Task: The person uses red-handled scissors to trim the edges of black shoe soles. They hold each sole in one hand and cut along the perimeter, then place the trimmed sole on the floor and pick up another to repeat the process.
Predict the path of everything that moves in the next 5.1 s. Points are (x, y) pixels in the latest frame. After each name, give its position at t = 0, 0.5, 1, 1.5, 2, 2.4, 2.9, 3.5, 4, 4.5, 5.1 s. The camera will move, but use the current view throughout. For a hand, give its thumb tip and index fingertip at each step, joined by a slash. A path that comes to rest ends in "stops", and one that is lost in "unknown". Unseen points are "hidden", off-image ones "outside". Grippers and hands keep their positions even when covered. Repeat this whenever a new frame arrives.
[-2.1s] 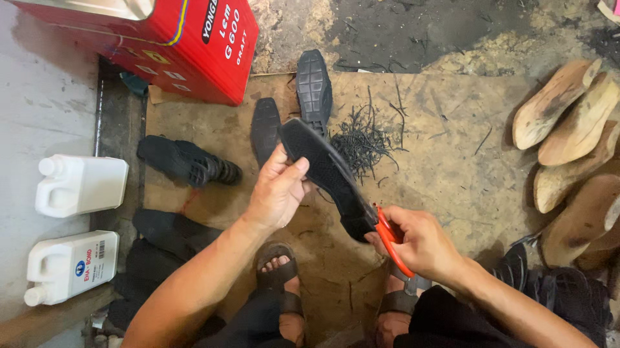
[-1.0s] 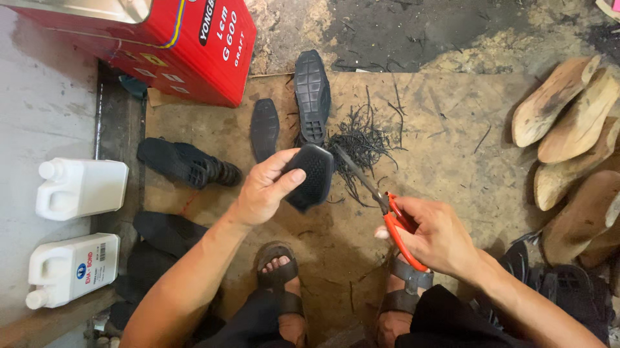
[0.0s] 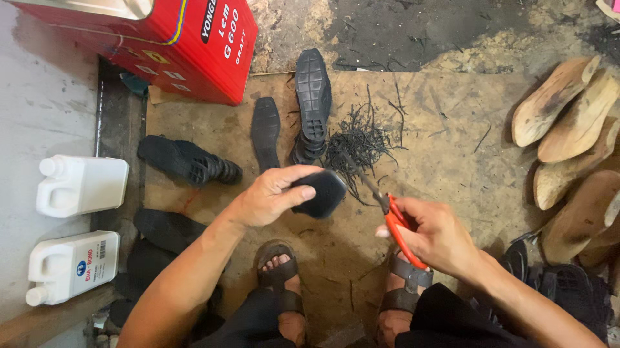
red-handled scissors: (386, 205) (425, 168) (386, 196) (374, 201) (378, 207) (377, 210) (378, 205) (383, 210) (381, 203) (376, 207) (379, 214)
black rubber shoe sole: (320, 193) (383, 194) (285, 134) (292, 142) (294, 144) (292, 146) (289, 143) (330, 168) (326, 186) (339, 199) (319, 192)
left hand: (312, 194)/(328, 177) (353, 239)/(370, 227) (302, 166)/(298, 130) (298, 167)/(295, 128) (298, 171)/(294, 133) (297, 174)/(294, 137) (297, 173)/(295, 137) (335, 205)/(342, 178) (302, 169)/(308, 152) (323, 192)/(331, 175) (314, 193)/(326, 173)
right hand: (381, 233)/(393, 223) (396, 204)/(402, 191) (380, 223)/(387, 212) (368, 233)/(387, 208) (371, 237)/(394, 220) (371, 241)/(389, 221) (370, 235)/(391, 216) (373, 232)/(377, 223) (373, 230)/(389, 219) (366, 240)/(390, 222) (377, 251)/(405, 234)

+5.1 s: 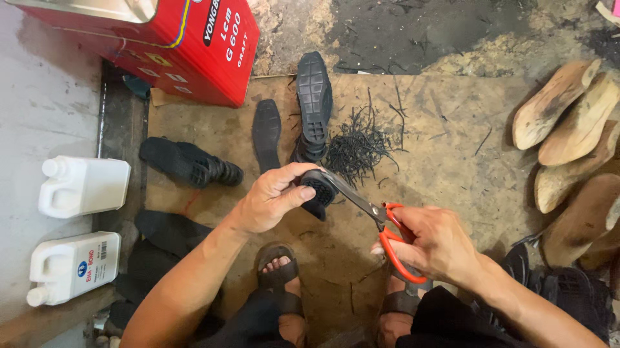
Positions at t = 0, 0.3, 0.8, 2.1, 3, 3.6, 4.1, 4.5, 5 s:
red-handled scissors: (378, 215) (379, 214) (377, 207) (369, 207) (367, 211) (372, 208) (378, 202) (380, 201) (389, 198)
black rubber shoe sole: (318, 191) (310, 184) (318, 183) (326, 214) (342, 223) (343, 222) (335, 191) (330, 189) (282, 146)
left hand: (313, 193)/(324, 173) (305, 191)/(317, 170) (312, 194)/(325, 175) (297, 172)/(291, 155) (308, 180)/(303, 166) (311, 182)/(309, 168) (314, 179)/(313, 163) (311, 178)/(313, 163) (279, 151)/(269, 133)
right hand: (375, 252)/(404, 234) (378, 249)/(410, 232) (377, 241)/(396, 214) (363, 244)/(382, 217) (365, 237)/(387, 229) (368, 234)/(388, 222) (372, 235)/(390, 213) (373, 233)/(398, 217) (382, 222)/(405, 217)

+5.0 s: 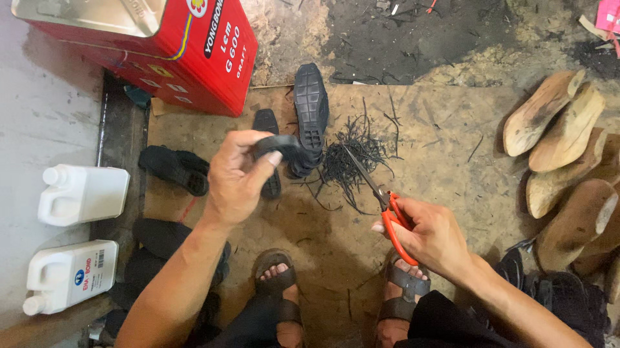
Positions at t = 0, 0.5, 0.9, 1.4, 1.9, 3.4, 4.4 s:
red-handled scissors: (384, 202) (384, 199) (375, 196) (400, 177) (371, 160) (362, 240) (366, 213)
black rubber shoe sole: (281, 151) (268, 148) (250, 151) stops
black rubber shoe sole: (310, 108) (310, 108) (310, 108) (306, 97) (296, 104) (223, 220) (244, 146)
left hand: (277, 157)/(267, 140) (272, 200)/(273, 184) (305, 170)/(303, 144) (324, 141)/(311, 126) (308, 118)/(294, 106) (277, 216)/(279, 198) (295, 187)/(299, 160)
right hand: (377, 226)/(399, 221) (378, 222)/(395, 215) (371, 218)/(389, 213) (401, 207)/(422, 195) (361, 169)/(368, 174) (347, 278)/(391, 266) (358, 250)/(383, 231)

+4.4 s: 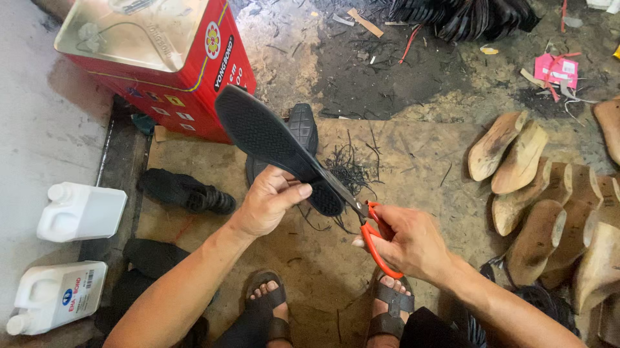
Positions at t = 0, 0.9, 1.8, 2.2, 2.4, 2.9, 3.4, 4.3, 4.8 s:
red-handled scissors: (363, 213) (352, 216) (355, 206) (351, 208) (356, 209) (362, 207) (351, 207) (351, 204) (361, 199)
black rubber shoe sole: (276, 150) (284, 169) (285, 174) (300, 183) (301, 182) (290, 167) (308, 177) (311, 185) (305, 179)
left hand: (306, 190)/(310, 168) (298, 189)/(304, 173) (295, 175)/(300, 166) (304, 184)/(311, 175) (304, 184)/(311, 176) (287, 170)/(284, 149) (297, 177)/(297, 156) (308, 188)/(311, 165) (293, 174)/(298, 160)
right hand: (358, 243)/(378, 228) (346, 243)/(359, 223) (349, 230)/(363, 221) (345, 234)/(361, 221) (351, 231)/(362, 227) (355, 229)/(374, 231) (341, 235)/(369, 224) (342, 228)/(368, 219) (354, 220)/(370, 216)

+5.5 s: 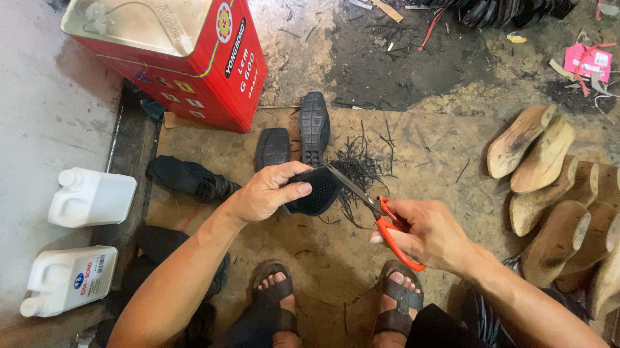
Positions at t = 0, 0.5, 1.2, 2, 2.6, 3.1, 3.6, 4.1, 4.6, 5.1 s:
red-handled scissors: (376, 209) (382, 189) (393, 180) (376, 196) (392, 205) (384, 209) (381, 210) (379, 212) (380, 217) (374, 196)
black rubber shoe sole: (314, 191) (347, 223) (320, 155) (296, 145) (306, 156) (304, 159) (294, 153) (298, 157) (328, 175) (350, 201)
left hand: (308, 189)/(321, 181) (345, 219)/(356, 197) (325, 181)/(328, 151) (301, 168)/(302, 138) (308, 179)/(310, 141) (305, 172)/(311, 152) (307, 174)/(308, 149) (311, 184)/(315, 160) (304, 167)/(315, 143) (329, 190)/(336, 168)
right hand: (375, 238)/(394, 227) (370, 222)/(372, 212) (374, 211)/(377, 196) (366, 226)/(397, 214) (384, 234)/(401, 218) (379, 245)/(391, 211) (376, 243)/(397, 229) (376, 241)/(396, 228) (376, 233)/(378, 228) (363, 232)/(386, 206)

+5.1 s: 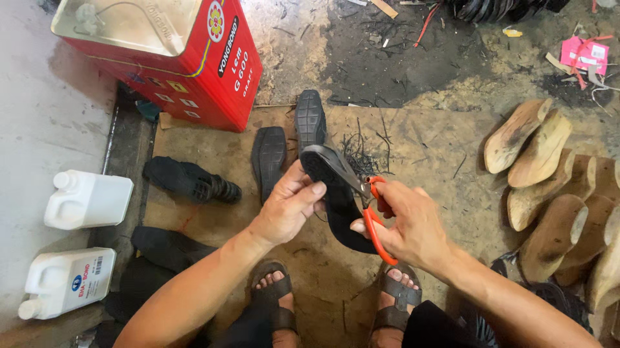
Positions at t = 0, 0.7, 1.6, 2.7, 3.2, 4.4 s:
red-handled scissors: (365, 192) (377, 205) (381, 204) (375, 186) (374, 188) (371, 192)
black rubber shoe sole: (341, 198) (312, 196) (307, 177) (300, 209) (303, 214) (268, 162)
left hand: (320, 187)/(327, 165) (306, 191)/(320, 173) (293, 183)/(308, 160) (283, 156)/(324, 161) (299, 170)/(322, 161) (280, 177)/(261, 162)
right hand: (355, 229)/(377, 203) (373, 240)/(395, 220) (381, 231)/(409, 217) (373, 211)/(389, 186) (375, 213)/(392, 198) (370, 210)/(385, 204)

